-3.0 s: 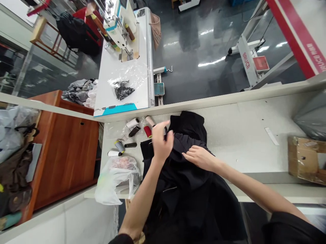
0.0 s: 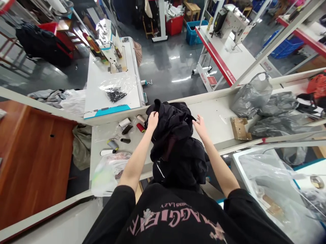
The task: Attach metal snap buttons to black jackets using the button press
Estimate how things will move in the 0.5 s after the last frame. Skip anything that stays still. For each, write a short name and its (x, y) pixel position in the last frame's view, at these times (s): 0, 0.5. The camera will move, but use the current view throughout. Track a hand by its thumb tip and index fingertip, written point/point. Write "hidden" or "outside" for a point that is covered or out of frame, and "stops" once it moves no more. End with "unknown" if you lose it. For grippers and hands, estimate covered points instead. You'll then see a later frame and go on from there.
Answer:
right hand: (193, 120)/(195, 114) (191, 137)/(201, 129)

